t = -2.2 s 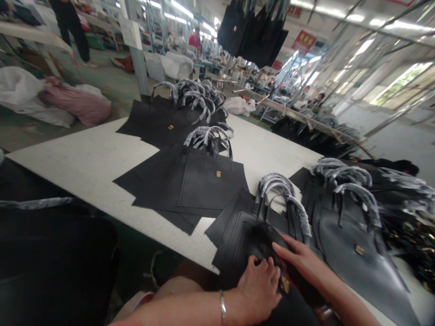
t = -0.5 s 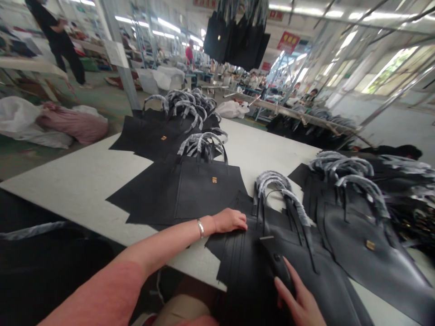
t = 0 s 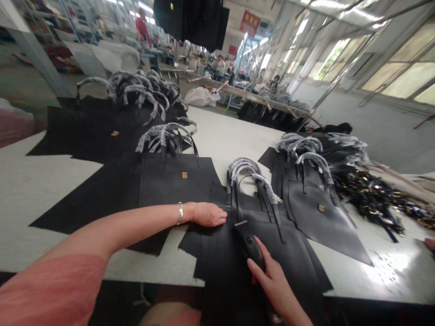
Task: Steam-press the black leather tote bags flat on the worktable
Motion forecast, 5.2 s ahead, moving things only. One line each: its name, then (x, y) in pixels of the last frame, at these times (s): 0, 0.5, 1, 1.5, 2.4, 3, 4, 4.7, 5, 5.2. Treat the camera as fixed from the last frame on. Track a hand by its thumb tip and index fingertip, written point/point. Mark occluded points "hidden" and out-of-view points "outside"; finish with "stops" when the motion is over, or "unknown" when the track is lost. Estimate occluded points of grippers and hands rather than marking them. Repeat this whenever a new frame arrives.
black handheld tool with hose: (252, 248) (253, 247) (252, 248) (252, 248) (241, 238) (257, 216) (325, 259) (311, 238) (349, 260) (359, 293)
black leather tote panel with gold clasp: (262, 276) (262, 276) (262, 276) (262, 276) (244, 279) (248, 277) (263, 274) (264, 265) (263, 254) (264, 263)
left hand: (222, 223)/(219, 226) (222, 222)/(223, 220) (224, 206)/(223, 211) (224, 223)/(222, 222) (229, 268)/(232, 262) (225, 262)/(223, 260) (237, 235)/(231, 220) (235, 227)/(232, 206) (235, 216)/(231, 203) (237, 205)/(233, 205)
right hand: (252, 259)/(254, 238) (251, 258)/(255, 238) (252, 261)/(254, 237) (251, 259)/(254, 238) (229, 233)/(231, 225) (247, 209)/(249, 199) (313, 237)/(311, 242) (304, 216)/(300, 215) (338, 241)/(334, 230) (355, 282)/(346, 266)

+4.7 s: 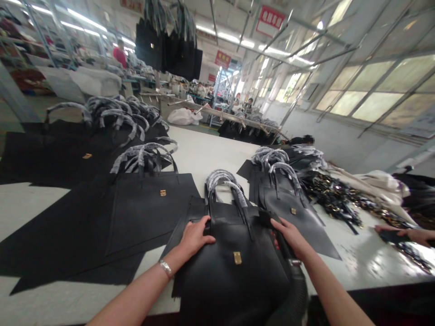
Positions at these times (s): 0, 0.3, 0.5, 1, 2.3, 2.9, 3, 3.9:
black handheld tool with hose: (280, 239) (307, 252) (318, 282) (328, 307) (271, 259) (265, 254) (261, 247) (269, 253)
black leather tote panel with gold clasp: (237, 272) (235, 261) (235, 269) (192, 287) (225, 282) (226, 285) (225, 283) (222, 276)
left hand: (214, 240)/(211, 219) (213, 229)/(210, 216) (214, 217)/(210, 217) (219, 163)/(222, 166) (240, 263)/(236, 242) (240, 264)/(236, 244) (240, 264)/(236, 244) (226, 277)/(226, 257)
right hand: (271, 219)/(270, 219) (296, 237)/(295, 228) (312, 271)/(308, 260) (320, 298)/(319, 280) (256, 244)/(255, 237) (254, 243)/(255, 233) (251, 233)/(256, 222) (258, 243)/(256, 234)

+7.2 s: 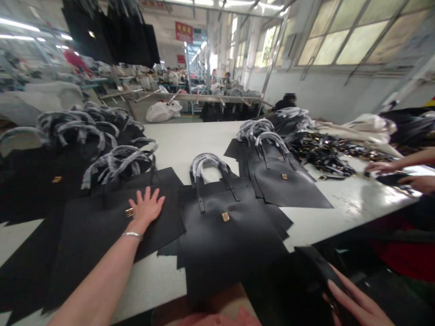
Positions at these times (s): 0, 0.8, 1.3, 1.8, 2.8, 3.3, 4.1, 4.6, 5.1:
black handheld tool with hose: (323, 278) (347, 304) (342, 303) (337, 302) (327, 260) (337, 275) (326, 266) (325, 260) (316, 259)
left hand: (163, 198)/(158, 191) (283, 240)/(283, 238) (280, 243)/(275, 243) (278, 220)/(280, 221) (278, 227)/(278, 227) (285, 226)/(281, 227) (286, 233)/(281, 232) (288, 223)/(285, 224) (272, 222)/(275, 217)
right hand: (330, 278)/(328, 265) (349, 299)/(343, 285) unknown

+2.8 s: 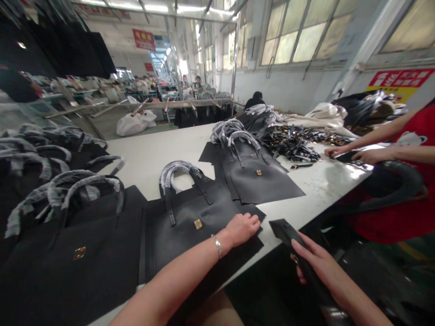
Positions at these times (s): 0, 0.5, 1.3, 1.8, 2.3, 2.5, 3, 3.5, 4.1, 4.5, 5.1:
black handheld tool with hose: (299, 254) (310, 267) (300, 260) (296, 254) (289, 256) (284, 247) (288, 245) (292, 256) (280, 248) (301, 256) (295, 252)
left hand: (254, 228)/(254, 228) (261, 225)/(258, 226) (263, 232)/(259, 232) (263, 222)/(261, 223) (248, 224)/(251, 217) (247, 223)/(251, 218) (246, 223)/(252, 215) (246, 226)/(251, 221) (242, 232)/(247, 228) (256, 226)/(253, 229) (253, 216)/(254, 216)
right hand: (290, 239)/(290, 230) (306, 259)/(306, 248) (296, 254)/(297, 243) (291, 250)/(293, 238) (276, 238)/(272, 232) (274, 232)/(270, 229) (275, 230)/(273, 224) (280, 243)/(276, 234) (269, 235)/(267, 227) (294, 248)/(296, 236) (287, 247)/(287, 234)

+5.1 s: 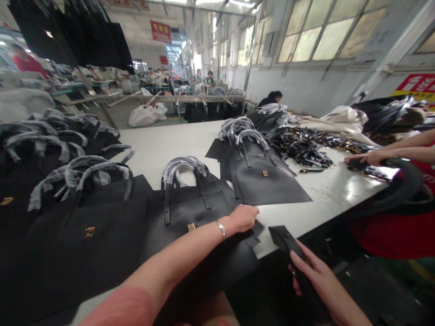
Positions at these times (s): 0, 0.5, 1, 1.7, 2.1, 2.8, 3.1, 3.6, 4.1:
black handheld tool with hose: (296, 257) (280, 245) (275, 228) (234, 201) (228, 197) (213, 207) (225, 205) (204, 227) (197, 234)
black leather tote panel with gold clasp: (194, 243) (194, 243) (194, 243) (192, 244) (191, 242) (193, 246) (199, 247) (204, 255) (202, 262)
left hand: (255, 216)/(256, 216) (247, 234)/(247, 220) (246, 233)/(246, 219) (216, 231)/(213, 214) (214, 230)/(211, 213) (210, 228)/(207, 220) (217, 229)/(213, 220) (192, 259)/(193, 247) (194, 275)/(193, 253)
right hand: (289, 251)/(290, 238) (269, 230)/(266, 223) (266, 214)/(267, 212) (226, 193)/(229, 197) (221, 188)/(223, 188) (204, 198)/(208, 200) (218, 197)/(223, 197) (194, 226)/(203, 217) (184, 232)/(194, 226)

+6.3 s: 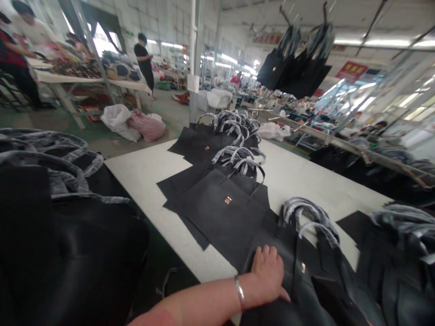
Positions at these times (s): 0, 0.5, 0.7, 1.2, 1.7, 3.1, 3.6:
black handheld tool with hose: hidden hidden hidden outside outside (283, 257) hidden
black leather tote panel with gold clasp: (275, 303) (287, 318) (283, 316) outside outside (264, 321) (268, 312)
left hand: (294, 301)/(280, 261) (331, 229)/(323, 229) (379, 260)/(369, 262) outside outside outside (273, 261)/(258, 242)

